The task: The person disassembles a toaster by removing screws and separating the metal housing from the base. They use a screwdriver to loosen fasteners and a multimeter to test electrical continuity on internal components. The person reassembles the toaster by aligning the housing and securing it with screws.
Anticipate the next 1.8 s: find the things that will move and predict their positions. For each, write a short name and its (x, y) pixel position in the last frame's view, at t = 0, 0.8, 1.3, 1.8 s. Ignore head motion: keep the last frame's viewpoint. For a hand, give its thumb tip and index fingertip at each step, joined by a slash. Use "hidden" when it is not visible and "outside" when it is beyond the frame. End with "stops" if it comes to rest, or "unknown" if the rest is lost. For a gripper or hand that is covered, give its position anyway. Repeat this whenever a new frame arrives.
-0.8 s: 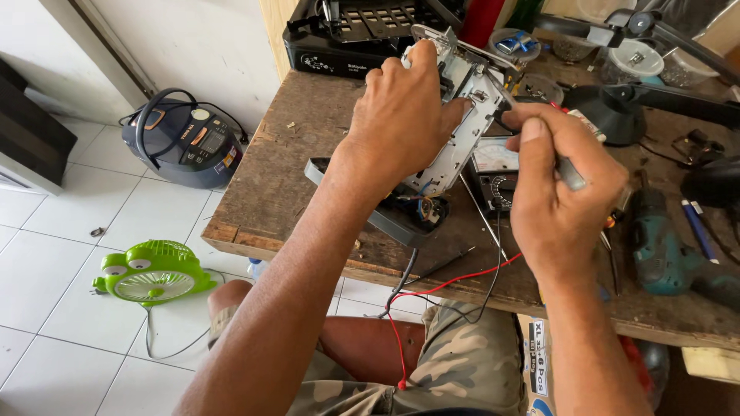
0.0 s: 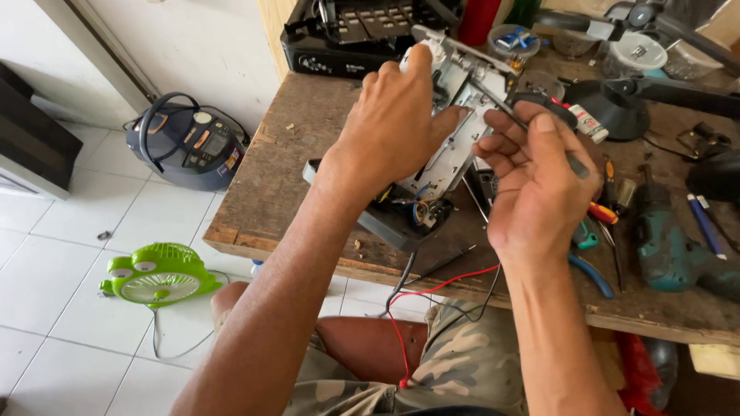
thin metal hand tool: (526, 125) (566, 104) (561, 98) (535, 121)
right hand: (542, 117)/(517, 108) (555, 92)/(544, 89) (545, 84)/(534, 85) (522, 114)/(515, 104)

